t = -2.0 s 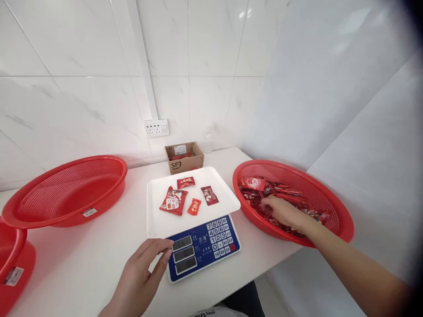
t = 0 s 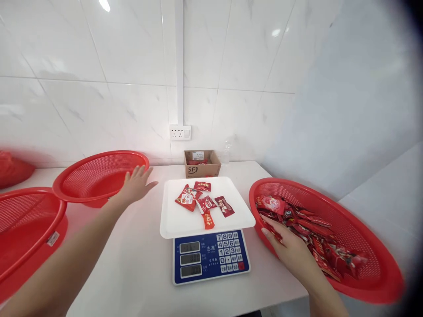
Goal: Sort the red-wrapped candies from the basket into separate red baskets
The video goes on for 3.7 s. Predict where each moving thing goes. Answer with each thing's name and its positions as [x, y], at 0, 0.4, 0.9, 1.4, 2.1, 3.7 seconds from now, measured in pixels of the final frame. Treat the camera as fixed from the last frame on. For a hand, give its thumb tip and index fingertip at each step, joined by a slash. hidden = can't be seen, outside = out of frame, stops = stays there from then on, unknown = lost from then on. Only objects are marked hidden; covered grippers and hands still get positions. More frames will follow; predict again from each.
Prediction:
red plastic basket: [100, 177] [110, 178] [119, 180] stops
large red candy packet with white picture: [187, 197] [187, 197] [190, 200] [162, 197] [117, 191] [117, 191]
red and white candy packet: [206, 203] [206, 203] [206, 203] [206, 203] [181, 183] [123, 181]
left hand: [157, 181]/[152, 169] [150, 190]/[146, 184] [197, 210]/[199, 191] [160, 178]/[165, 173] [184, 190]/[192, 185] [236, 217]/[232, 208]

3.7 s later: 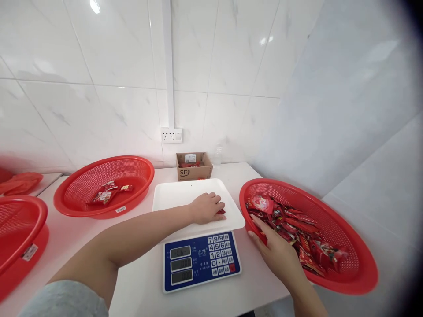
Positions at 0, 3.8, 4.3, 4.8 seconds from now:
right hand: [254, 230]/[252, 217] [266, 240]/[258, 227] [266, 228]/[264, 227] [219, 199]/[219, 197]

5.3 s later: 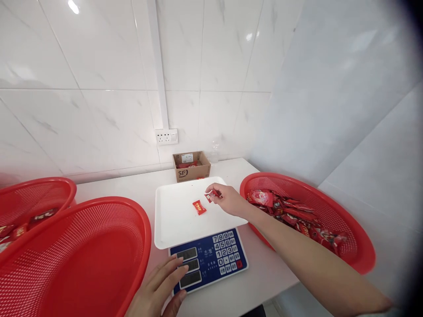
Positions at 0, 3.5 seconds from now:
small red candy: [213, 195] [199, 193]
right hand: [211, 196]/[205, 194] [211, 265]/[207, 256]

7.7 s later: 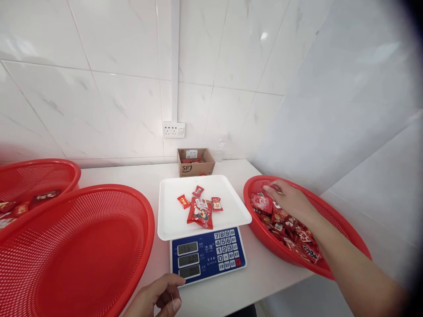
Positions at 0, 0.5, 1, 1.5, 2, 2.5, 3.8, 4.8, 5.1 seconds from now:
red plastic basket: [78, 254] [78, 254] [52, 272] [74, 215] [114, 183] stops
small orange-red candy: [184, 202] [184, 202] [184, 202] [184, 202] [184, 202] [184, 201] [182, 200] [182, 193] [181, 191]
large red cartoon candy packet: [200, 212] [199, 213] [199, 213] [199, 213] [199, 213] [199, 213] [166, 194] [131, 191] [131, 191]
right hand: [264, 186]/[267, 190] [196, 211]/[193, 196] [258, 226]/[258, 211] [262, 236]/[260, 219] [260, 232]/[258, 215] [255, 221]/[253, 209] stops

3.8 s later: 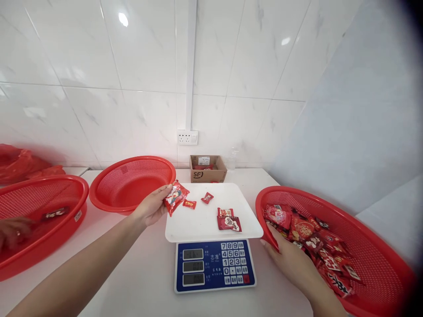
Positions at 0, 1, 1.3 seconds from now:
small orange-red candy: [190, 204] [190, 197] [190, 195]
large red cartoon candy packet: [175, 197] [145, 192] [145, 192]
left hand: [172, 185]/[178, 189] [193, 205]/[202, 201] [187, 195]/[190, 198]

